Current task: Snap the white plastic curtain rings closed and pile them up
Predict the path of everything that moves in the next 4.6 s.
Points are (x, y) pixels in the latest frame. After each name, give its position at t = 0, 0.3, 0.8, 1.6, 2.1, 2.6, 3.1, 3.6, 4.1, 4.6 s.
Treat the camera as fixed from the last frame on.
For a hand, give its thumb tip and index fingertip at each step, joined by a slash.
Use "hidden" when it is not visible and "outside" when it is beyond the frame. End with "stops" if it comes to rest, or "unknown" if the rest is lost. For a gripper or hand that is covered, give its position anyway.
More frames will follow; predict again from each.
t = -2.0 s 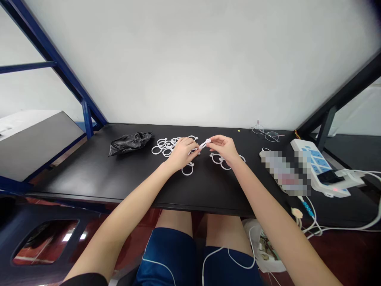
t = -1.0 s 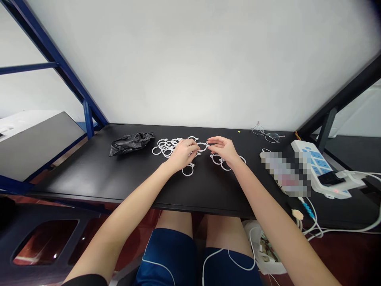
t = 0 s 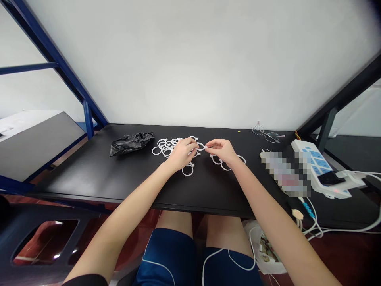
left hand: (195, 149)/(200, 149) (196, 149)/(200, 149) (200, 152)/(200, 150) stops

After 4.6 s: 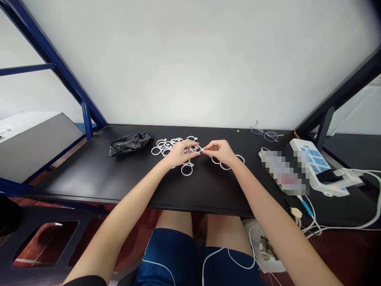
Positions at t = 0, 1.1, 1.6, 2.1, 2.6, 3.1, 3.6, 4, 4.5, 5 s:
white plastic curtain ring: (216, 160) (216, 160) (216, 160) (216, 160) (214, 158) (211, 151) (208, 149) (210, 144) (204, 147) (202, 147)
white plastic curtain ring: (225, 164) (225, 164) (225, 164) (225, 164) (225, 164) (219, 159) (212, 156) (214, 159) stops
right hand: (202, 152)/(205, 151) (201, 153)/(204, 152) (201, 152)/(203, 151) (212, 153)/(207, 150) (213, 155)/(207, 153) (212, 146)/(209, 144) (209, 142)/(211, 141) (213, 138)/(216, 137) (208, 142)/(210, 139) (207, 139)/(207, 142)

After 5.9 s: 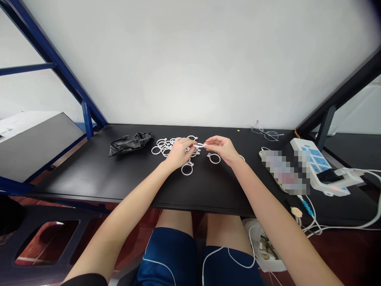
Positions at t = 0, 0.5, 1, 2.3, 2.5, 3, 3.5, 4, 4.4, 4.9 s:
left hand: (195, 146)/(198, 145) (201, 151)/(200, 144) (199, 150)/(200, 142) (198, 149)/(195, 149) (199, 150)/(196, 150) (199, 150)/(196, 151) (199, 150)/(197, 150) (195, 144)/(192, 142) stops
right hand: (205, 147)/(207, 143) (205, 148)/(207, 145) (202, 149)/(203, 146) (200, 152)/(200, 148) (199, 152)/(199, 150) (199, 153)/(200, 151) (199, 152)/(200, 150) (210, 152)/(203, 150) (210, 157)/(203, 156) (209, 153)/(205, 151)

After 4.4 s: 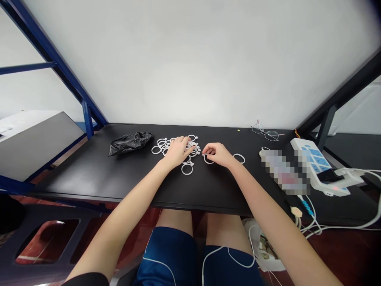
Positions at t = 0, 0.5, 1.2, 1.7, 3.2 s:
white plastic curtain ring: (209, 158) (208, 156) (205, 153) (201, 150) (196, 146)
left hand: (195, 147)/(191, 143) (194, 147)/(191, 142) (201, 151)/(199, 150) (200, 150)/(198, 153) (199, 148)/(200, 143)
right hand: (210, 157)/(203, 155) (209, 153)/(205, 151) (204, 147)/(204, 146) (203, 145)/(204, 145) (200, 146)/(202, 144)

